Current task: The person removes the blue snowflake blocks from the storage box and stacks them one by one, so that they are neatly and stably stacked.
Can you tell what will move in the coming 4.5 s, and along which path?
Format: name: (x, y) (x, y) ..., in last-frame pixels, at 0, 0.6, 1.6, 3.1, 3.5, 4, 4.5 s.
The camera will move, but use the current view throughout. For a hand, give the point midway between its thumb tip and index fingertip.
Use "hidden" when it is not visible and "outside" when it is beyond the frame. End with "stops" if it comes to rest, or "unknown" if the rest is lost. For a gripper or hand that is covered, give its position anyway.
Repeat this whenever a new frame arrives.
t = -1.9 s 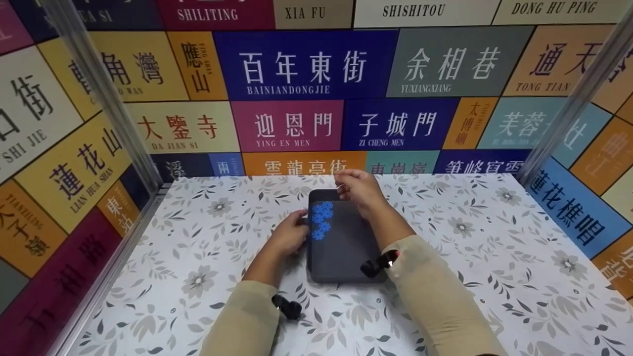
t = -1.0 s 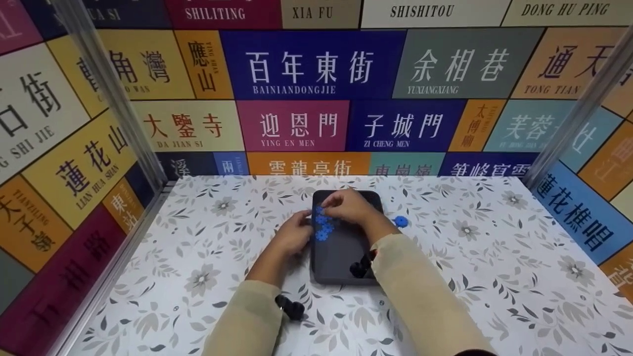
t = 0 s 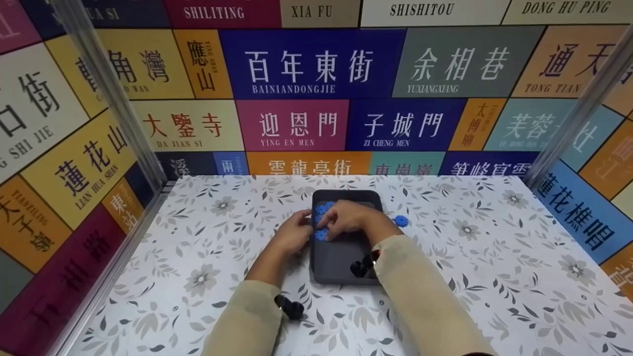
blue snowflake block: (321, 235) (323, 235) (344, 215) (401, 219) stops
right hand: (329, 229) (332, 228) (353, 206) (413, 209) (412, 210) (413, 209) (407, 200)

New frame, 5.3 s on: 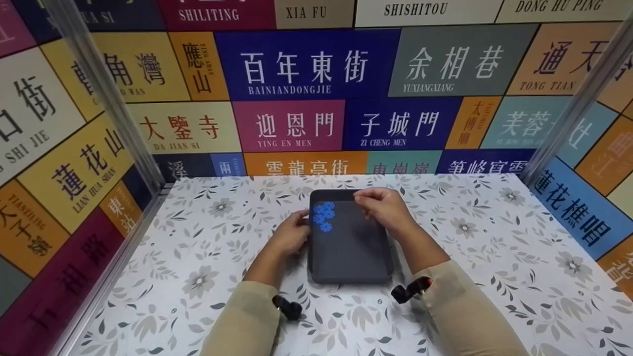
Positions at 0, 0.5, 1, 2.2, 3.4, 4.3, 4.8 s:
blue snowflake block: (325, 227) (325, 227) (325, 227) (323, 226) (325, 216) (380, 195) (401, 204)
right hand: (361, 193) (344, 182) (341, 176) (330, 217) (334, 209) (389, 186) (411, 197)

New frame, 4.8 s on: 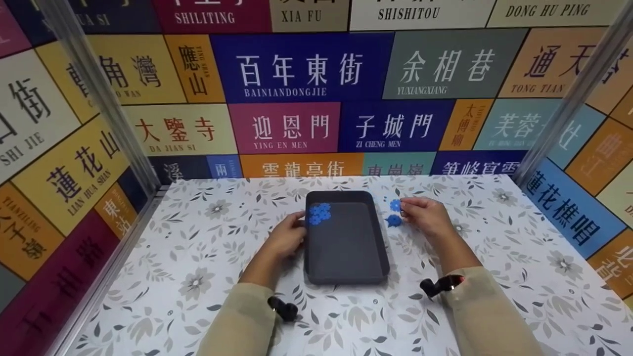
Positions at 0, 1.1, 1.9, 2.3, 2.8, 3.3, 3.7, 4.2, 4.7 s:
blue snowflake block: (396, 205) (394, 217) stops
right hand: (406, 198) (406, 208) (405, 211) (406, 208) (389, 200) (362, 201) (345, 192) (333, 179) (337, 188)

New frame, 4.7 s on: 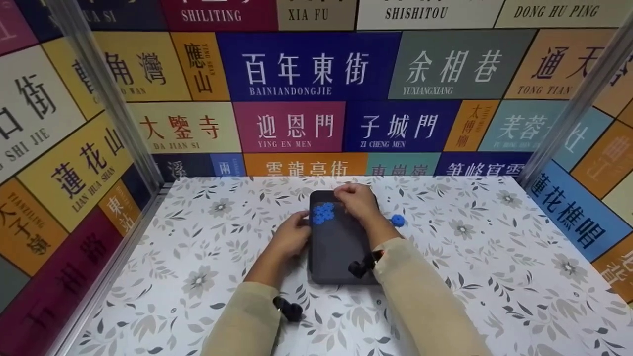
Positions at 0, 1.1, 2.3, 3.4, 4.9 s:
blue snowflake block: (328, 216) (327, 213) (340, 200) (399, 213) (398, 219)
right hand: (340, 188) (335, 208) (349, 193) (410, 207) (404, 203)

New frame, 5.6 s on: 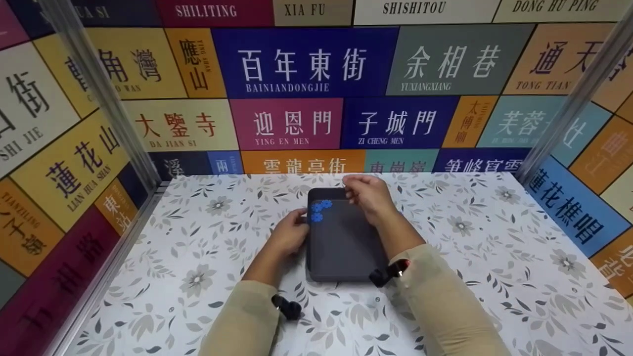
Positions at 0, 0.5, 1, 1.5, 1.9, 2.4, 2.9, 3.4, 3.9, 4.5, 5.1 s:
blue snowflake block: (326, 204) (326, 204) (326, 204) (326, 204) (325, 204) (327, 206) (327, 206) (327, 206) (331, 192) (389, 200) (399, 212)
right hand: (349, 176) (340, 170) (333, 190) (333, 196) (334, 198) (334, 201) (334, 201) (337, 197) (339, 183) (398, 190) (408, 202)

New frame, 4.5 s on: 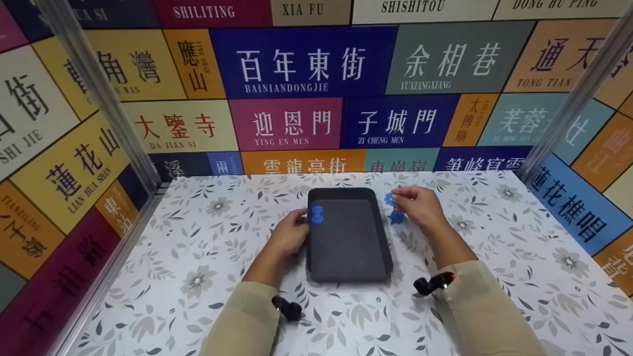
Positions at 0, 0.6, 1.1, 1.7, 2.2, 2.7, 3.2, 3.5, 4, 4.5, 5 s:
blue snowflake block: (390, 200) (399, 212) stops
right hand: (398, 189) (409, 201) (409, 204) (409, 205) (407, 198) (375, 189) (343, 179) (337, 175) (335, 188) (331, 195) (323, 207)

